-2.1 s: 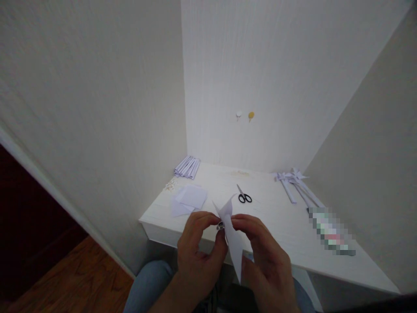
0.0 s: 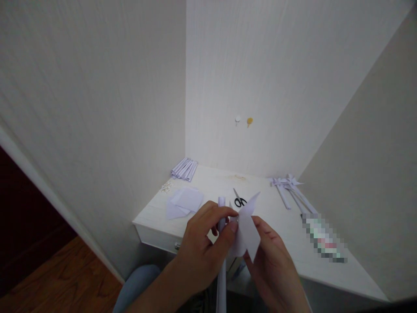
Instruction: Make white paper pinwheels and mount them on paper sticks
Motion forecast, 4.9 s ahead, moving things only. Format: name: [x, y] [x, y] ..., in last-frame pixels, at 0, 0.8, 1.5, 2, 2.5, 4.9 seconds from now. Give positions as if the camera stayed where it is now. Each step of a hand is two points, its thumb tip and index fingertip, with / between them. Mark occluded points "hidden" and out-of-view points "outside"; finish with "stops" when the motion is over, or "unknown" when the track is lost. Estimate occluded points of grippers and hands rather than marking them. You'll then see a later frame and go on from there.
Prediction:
white paper pinwheel head: [246, 229] [246, 231] [237, 235] [229, 233] [233, 240] [240, 245]
rolled white paper stick: [222, 261] [217, 270] [200, 273] [196, 278] [192, 283] [224, 252]
left hand: [234, 223]/[241, 220] [237, 231]/[241, 221] [229, 233]/[231, 239] [230, 237]/[229, 246] [230, 246]/[236, 254] [220, 255]/[237, 247]
right hand: [249, 224]/[244, 220] [246, 231]/[245, 229] [236, 231]/[250, 233] [234, 236]/[232, 228] [233, 248]/[226, 242] [246, 253]/[234, 243]

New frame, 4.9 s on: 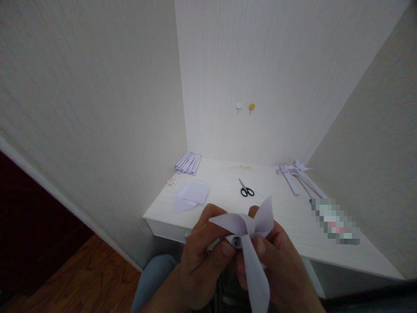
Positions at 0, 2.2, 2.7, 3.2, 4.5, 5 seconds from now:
white paper pinwheel head: [249, 235] [256, 256] [252, 255] [240, 243] [229, 205] [228, 205]
rolled white paper stick: [233, 243] [227, 259] [229, 259] [229, 240] [212, 239] [212, 239]
left hand: [230, 245]/[246, 237] [223, 266]/[243, 245] [226, 265]/[239, 247] [229, 247]/[237, 232] [227, 202]/[225, 207] [227, 203]/[224, 201]

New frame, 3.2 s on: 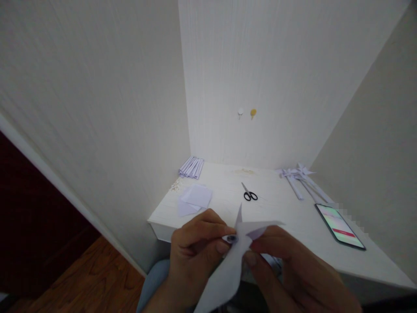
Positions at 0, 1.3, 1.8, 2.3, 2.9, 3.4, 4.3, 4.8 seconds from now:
white paper pinwheel head: [240, 243] [231, 209] [231, 209] [230, 210] [231, 209] [229, 201] [252, 210] [250, 207]
rolled white paper stick: [229, 239] [215, 243] [215, 244] [214, 244] [217, 241] [237, 241] [240, 229] [230, 224]
left hand: [230, 246]/[237, 232] [229, 206]/[228, 212] [230, 208]/[227, 205] [230, 208]/[227, 204] [230, 207]/[230, 213] [230, 205]/[228, 212] [237, 203]/[235, 203] [242, 201]/[240, 199]

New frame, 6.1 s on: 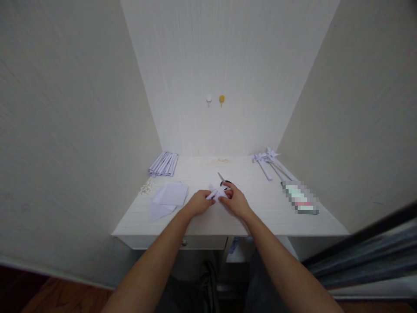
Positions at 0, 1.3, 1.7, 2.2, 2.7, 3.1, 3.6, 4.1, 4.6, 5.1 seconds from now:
white paper pinwheel head: [218, 192] [229, 205] [224, 203] [220, 196] [223, 193] [225, 194] [228, 196] [235, 197] [235, 204] [240, 219]
rolled white paper stick: [201, 202] [184, 208] stops
left hand: [218, 200]/[215, 196] [222, 210]/[224, 198] [222, 207]/[220, 198] [222, 200]/[216, 194] [227, 206]/[218, 192] [227, 206]/[219, 192] [227, 222]/[225, 194] [232, 230]/[231, 196] [224, 207]/[224, 201] [228, 218]/[226, 208]
right hand: [220, 189]/[221, 187] [230, 199]/[227, 205] [227, 191]/[222, 203] [223, 210]/[228, 203] [229, 200]/[229, 199] [234, 198]/[233, 198] [237, 197]/[236, 198] [242, 196]/[243, 199] [242, 202]/[241, 208] [243, 211]/[239, 210]

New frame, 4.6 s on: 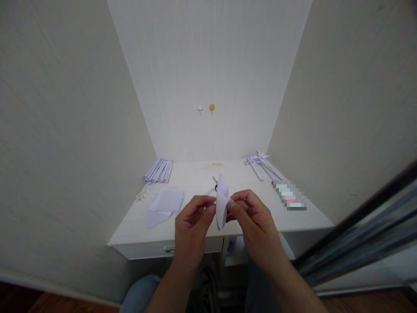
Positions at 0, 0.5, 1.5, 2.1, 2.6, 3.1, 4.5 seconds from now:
white paper pinwheel head: [222, 201] [227, 212] [221, 220] [209, 227] [226, 259] [219, 230] [219, 198]
left hand: [214, 205]/[214, 200] [217, 214]/[215, 205] [211, 218]/[214, 215] [203, 221]/[205, 222] [219, 253]/[219, 255] [216, 225]/[216, 226] [217, 199]/[218, 200]
right hand: [228, 199]/[229, 204] [229, 206]/[228, 207] [217, 223]/[218, 227] [226, 214]/[221, 206] [224, 268]/[223, 264] [222, 239]/[218, 219] [217, 202]/[217, 199]

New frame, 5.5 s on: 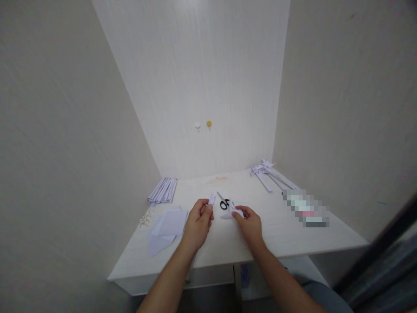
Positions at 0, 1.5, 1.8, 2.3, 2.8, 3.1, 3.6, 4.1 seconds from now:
white paper pinwheel head: [233, 211] [215, 238] [216, 240] [216, 244] [216, 245] [216, 245] [217, 248] [214, 250]
rolled white paper stick: [208, 206] [192, 245] [197, 250] [192, 255] [197, 263] [196, 265] [199, 263] [197, 270]
left hand: [213, 203]/[214, 206] [182, 250]/[203, 252] [188, 257]/[205, 248] [186, 266]/[192, 247] [187, 270]/[197, 251] [186, 272]/[200, 253] [190, 270]/[200, 251] [188, 272]/[192, 258]
right hand: [233, 210]/[235, 208] [216, 245]/[209, 240] [215, 248]/[208, 244] [212, 260]/[206, 262] [211, 263]/[200, 268] [213, 265]/[201, 275] [216, 266]/[205, 276] [214, 272]/[201, 282]

